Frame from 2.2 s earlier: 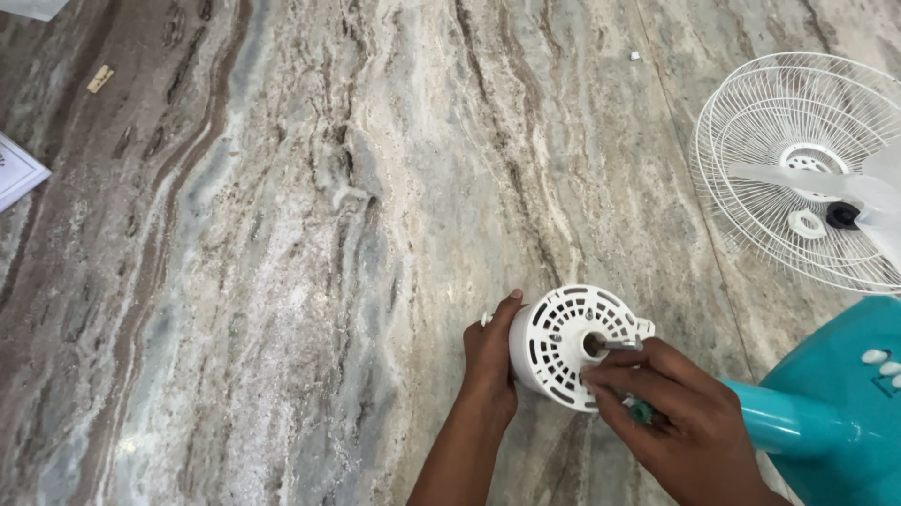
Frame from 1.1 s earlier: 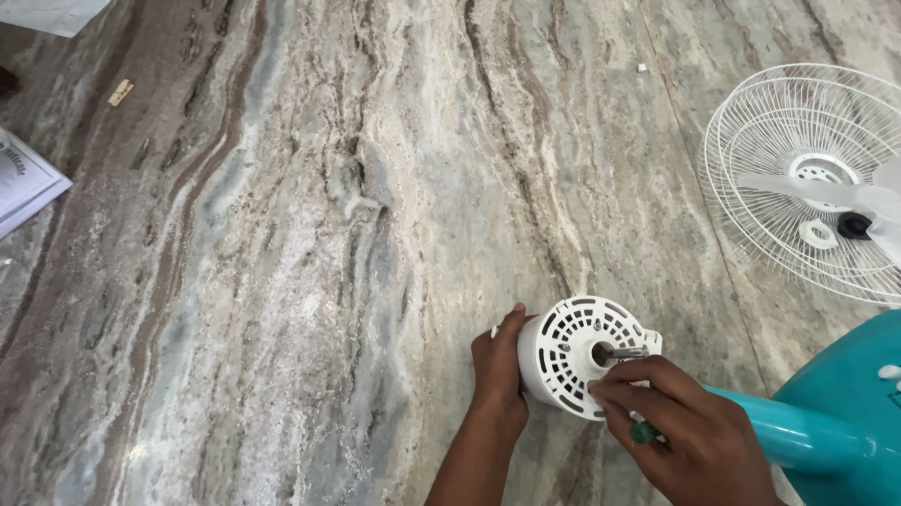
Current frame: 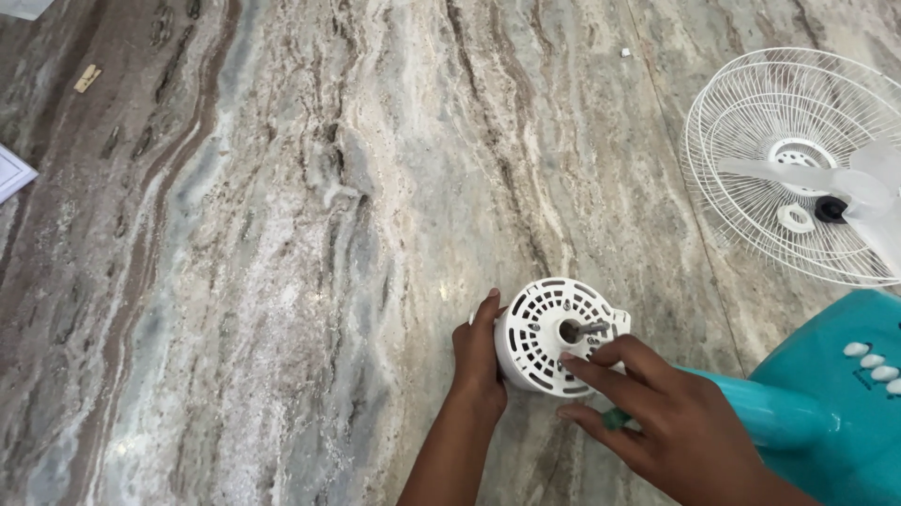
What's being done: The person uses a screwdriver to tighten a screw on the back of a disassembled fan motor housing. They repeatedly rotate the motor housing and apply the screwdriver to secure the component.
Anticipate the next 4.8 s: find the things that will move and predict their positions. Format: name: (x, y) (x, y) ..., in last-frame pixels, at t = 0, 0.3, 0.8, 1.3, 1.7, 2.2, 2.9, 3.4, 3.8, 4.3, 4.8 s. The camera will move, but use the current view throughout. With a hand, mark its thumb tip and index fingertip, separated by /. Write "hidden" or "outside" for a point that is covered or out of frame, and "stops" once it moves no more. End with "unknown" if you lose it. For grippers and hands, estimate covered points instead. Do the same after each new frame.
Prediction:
green-handled screwdriver: (614, 417) (601, 407) (599, 409) (604, 407) (618, 362) (605, 357) (625, 325) (630, 334) (623, 323) (611, 317) (616, 313)
left hand: (494, 291)/(514, 307) (494, 294)/(512, 308) (493, 289)/(504, 297) (484, 284)/(493, 267) (585, 405)/(497, 250) (579, 387)/(496, 254) (568, 391)/(512, 257) (557, 388)/(519, 263) (556, 389)/(515, 257) (561, 391)/(516, 253) (563, 393)/(519, 253)
right hand: (576, 417)/(566, 361) (570, 412)/(557, 346) (566, 408)/(560, 354) (568, 405)/(564, 359) (586, 356)/(573, 331) (592, 356)/(582, 331) (585, 333)/(586, 328) (588, 344)/(584, 341) (588, 345)/(581, 338) (571, 343)/(589, 332) (575, 341)/(588, 327)

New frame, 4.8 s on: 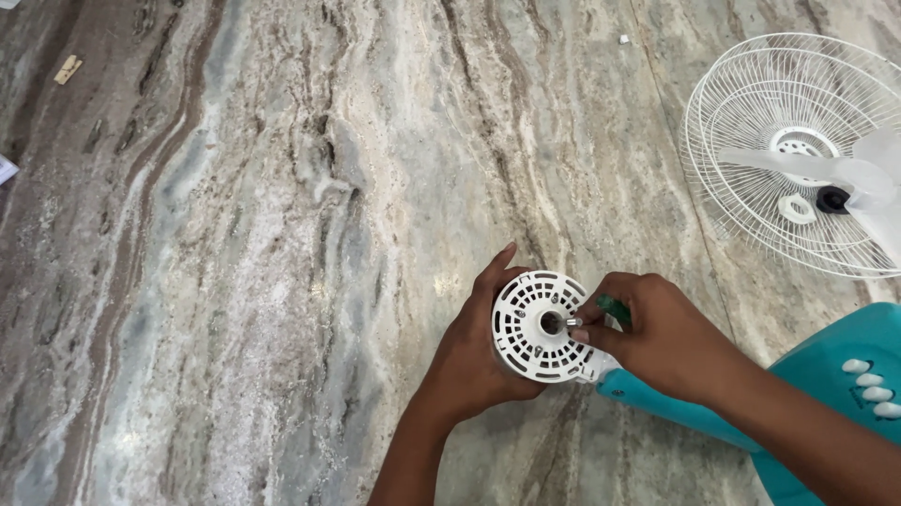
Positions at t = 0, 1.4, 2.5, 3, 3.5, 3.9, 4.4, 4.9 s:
green-handled screwdriver: (610, 306) (625, 288) (568, 391) (544, 371) (550, 370) (554, 363) (624, 314) (608, 324)
right hand: (568, 334)/(582, 320) (588, 310)/(592, 306) (547, 392)/(540, 354) (546, 383)/(550, 351) (545, 370)/(554, 342) (557, 370)/(554, 338) (612, 327)/(594, 327) (610, 346)/(598, 307)

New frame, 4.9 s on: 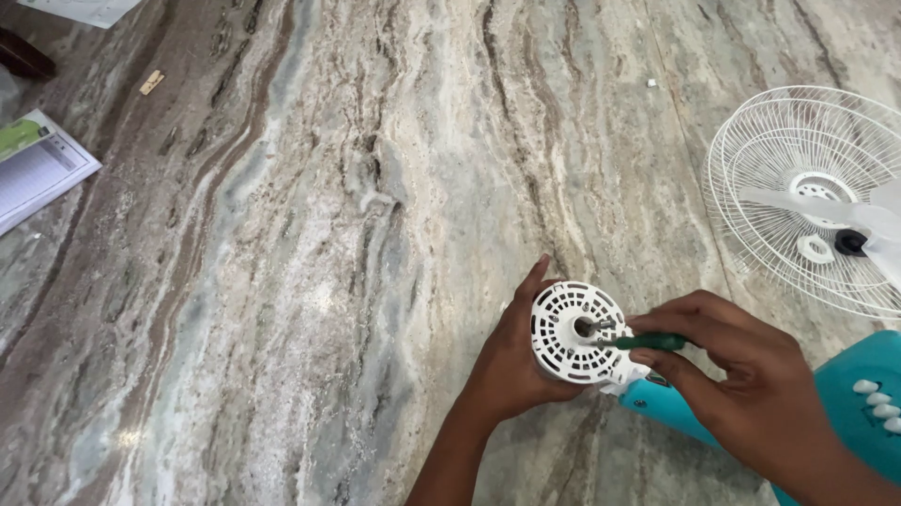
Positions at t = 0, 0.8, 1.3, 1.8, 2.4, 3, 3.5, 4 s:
green-handled screwdriver: (642, 342) (627, 345) (616, 336) (599, 328) (605, 324) (605, 331) (621, 344) (597, 336)
right hand: (644, 363)/(633, 325) (627, 369)/(619, 330) (591, 351)/(619, 332) (591, 341)/(613, 326) (586, 346)/(614, 314) (628, 355)/(614, 315) (614, 360)/(639, 343) (637, 359)/(631, 333)

